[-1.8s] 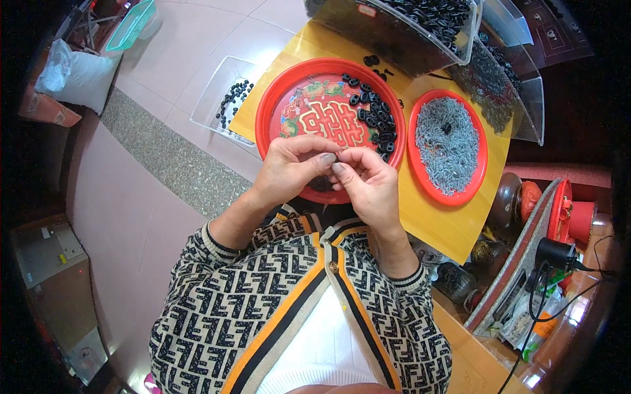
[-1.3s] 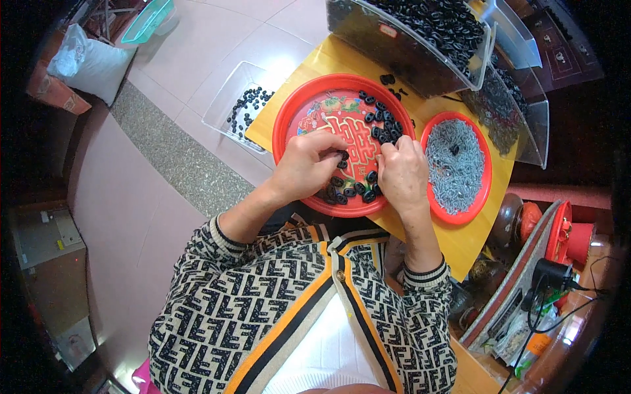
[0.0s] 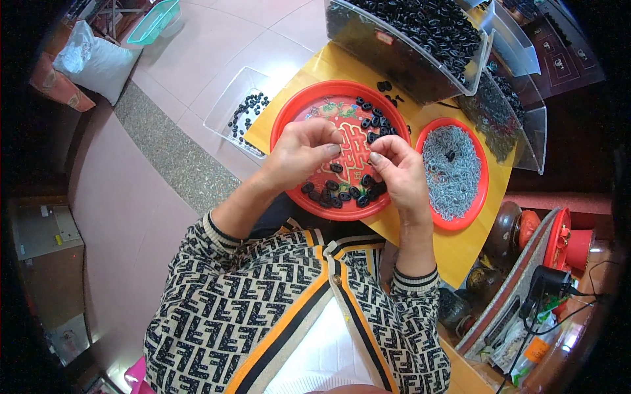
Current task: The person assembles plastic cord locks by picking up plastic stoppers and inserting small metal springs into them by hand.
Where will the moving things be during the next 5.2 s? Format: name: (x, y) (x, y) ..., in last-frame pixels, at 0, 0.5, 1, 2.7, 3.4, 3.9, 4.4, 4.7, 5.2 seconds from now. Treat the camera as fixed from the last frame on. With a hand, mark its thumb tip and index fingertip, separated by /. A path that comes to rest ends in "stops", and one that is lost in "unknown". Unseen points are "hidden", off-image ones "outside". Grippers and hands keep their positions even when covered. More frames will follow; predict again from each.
small black cord lock plunger: (372, 153) (355, 170) (359, 169) (350, 175) (363, 176) (372, 177) (356, 177) stops
left hand: (342, 151)/(342, 147) (327, 173)/(332, 165) (332, 174)/(338, 158) (346, 178)/(352, 167) (329, 157)/(341, 150) (337, 170)/(341, 164) (345, 169)/(350, 160) (339, 174)/(346, 160) (342, 181)/(349, 163)
right hand: (369, 157)/(370, 153) (363, 166)/(360, 160) (364, 170)/(362, 166) (354, 182)/(352, 173) unknown

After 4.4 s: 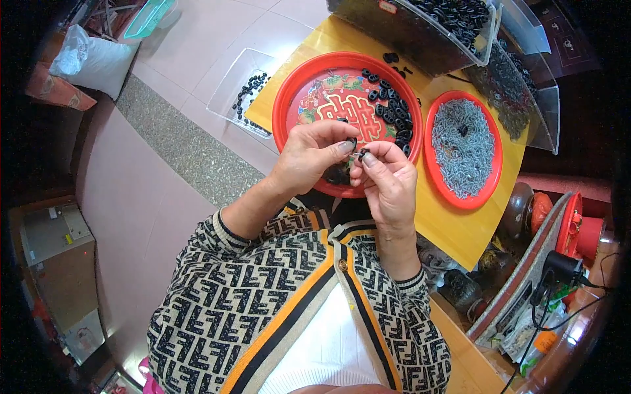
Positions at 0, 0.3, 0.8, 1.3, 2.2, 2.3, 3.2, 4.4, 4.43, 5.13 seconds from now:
black oval cord lock shell: (352, 142) (348, 144) (350, 149) (350, 151) (356, 159) (355, 158) (362, 136) hidden hidden hidden
small black cord lock plunger: (364, 153) (370, 150) (367, 150) (363, 151) (363, 159) (362, 157) (369, 138) hidden hidden hidden
left hand: (352, 144)/(357, 135) (345, 150)/(353, 134) (348, 157)/(356, 138) (350, 162)/(358, 142) (356, 165)/(362, 151) (356, 164)/(362, 151) (358, 146)/(368, 128) (343, 330)/(372, 326) (346, 306)/(371, 300) (311, 156)/(312, 151)
right hand: (372, 155)/(368, 147) (373, 152)/(373, 147) (368, 152)/(369, 148) (363, 152)/(364, 150) (368, 159)/(366, 150) (368, 159)/(365, 150) (380, 140)/(372, 136) (404, 147)/(399, 141) (402, 146)/(398, 140) (374, 145)/(367, 139)

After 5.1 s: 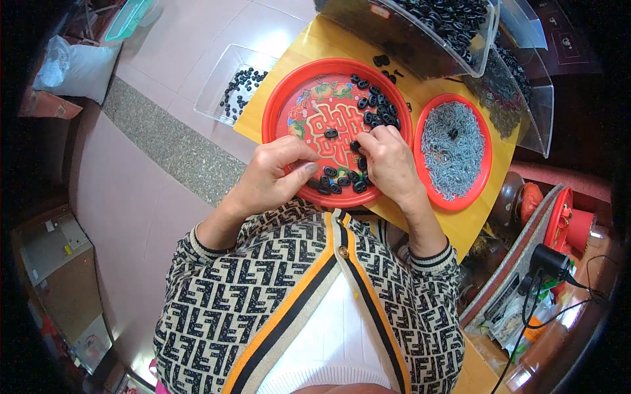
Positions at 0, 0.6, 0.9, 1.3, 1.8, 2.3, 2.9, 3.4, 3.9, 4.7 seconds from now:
small black cord lock plunger: hidden (363, 143) (363, 147) (357, 154) (361, 147) (358, 146) (335, 128) (331, 128) (342, 105) (351, 137)
left hand: (313, 166)/(313, 161) (312, 158)/(313, 152) (305, 121)/(311, 112) (316, 113)/(326, 95) (312, 106)/(320, 101) (314, 106)/(316, 102) (329, 124)/(330, 122) (327, 127)/(326, 127) (319, 118)/(318, 120) (336, 130)/(340, 133)
right hand: (372, 149)/(366, 144) (371, 148)/(369, 142) (364, 152)/(364, 149) (362, 158)/(357, 149) (364, 150)/(359, 141) (361, 146)/(357, 143) (340, 129)/(333, 130) (337, 128)/(333, 129) (345, 106)/(343, 108) (353, 137)/(351, 137)

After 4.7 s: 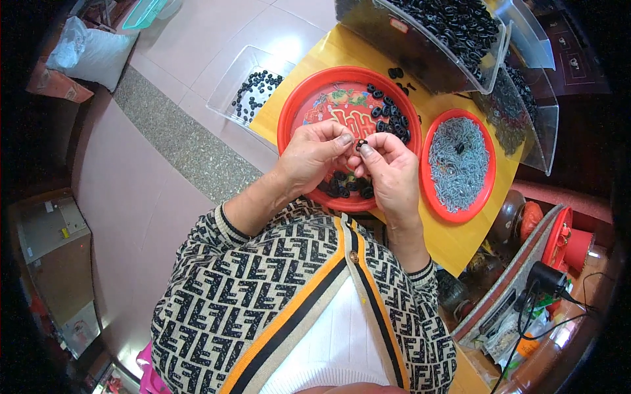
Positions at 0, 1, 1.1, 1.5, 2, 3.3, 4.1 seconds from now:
black oval cord lock shell: (343, 139) (343, 139) (343, 139) (349, 145) (356, 151) (351, 155) (350, 164)
small black cord lock plunger: (362, 144) (371, 140) (387, 142) (387, 158) (371, 158) (380, 156) (373, 164)
left hand: (348, 136)/(351, 139) (352, 133)/(357, 129) (335, 124)/(339, 115) (340, 143)/(351, 134) (351, 152)/(360, 140) (347, 160)/(355, 146) (346, 169)/(360, 158)
right hand: (364, 144)/(361, 144) (374, 142)/(371, 143) (388, 144)/(385, 145) (389, 159)/(387, 158) (378, 156)/(374, 149) (382, 158)/(382, 152) (375, 166)/(375, 161)

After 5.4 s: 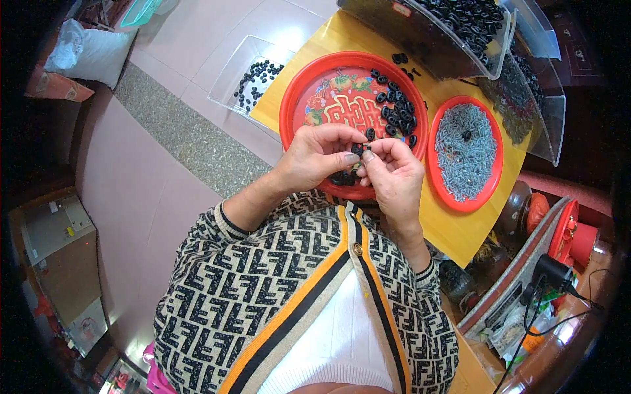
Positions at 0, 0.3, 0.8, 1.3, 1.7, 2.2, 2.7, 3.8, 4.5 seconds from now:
left hand: (357, 158)/(366, 140) (355, 158)/(365, 140) (360, 161)/(371, 150) (362, 159)/(374, 128) (323, 127)/(325, 110) (324, 127)/(327, 112) (334, 88)/(339, 83) (357, 137)/(360, 124) (363, 146)/(366, 128)
right hand: (367, 152)/(368, 148) (372, 153)/(370, 146) (372, 160)/(367, 151) (378, 146)/(375, 141) (486, 91)/(479, 84) (368, 88)/(368, 83) (385, 147)/(388, 142) (380, 143)/(376, 138) (372, 152)/(373, 145)

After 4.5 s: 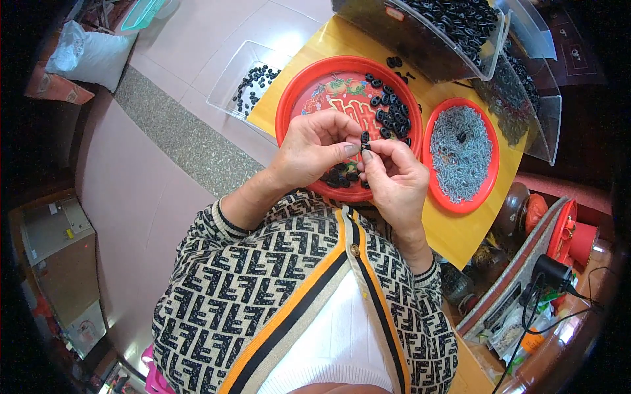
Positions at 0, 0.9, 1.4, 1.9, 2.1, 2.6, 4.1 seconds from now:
black oval cord lock shell: (365, 137) (365, 137) (364, 138) (366, 147) (362, 152) (357, 139) (357, 143)
small black cord lock plunger: (366, 147) (406, 148) (395, 152) (383, 151) (380, 148) (367, 148) (368, 143)
left hand: (357, 149)/(359, 131) (355, 138)/(362, 124) (356, 141)/(359, 129) (361, 151)/(366, 143) (358, 155)/(362, 148) (352, 144)/(357, 129) (355, 153)/(363, 134)
right hand: (366, 155)/(367, 148) (405, 151)/(404, 145) (392, 154)/(390, 146) (381, 153)/(377, 143) (383, 150)/(379, 140) (371, 151)/(364, 141) (368, 146)/(370, 146)

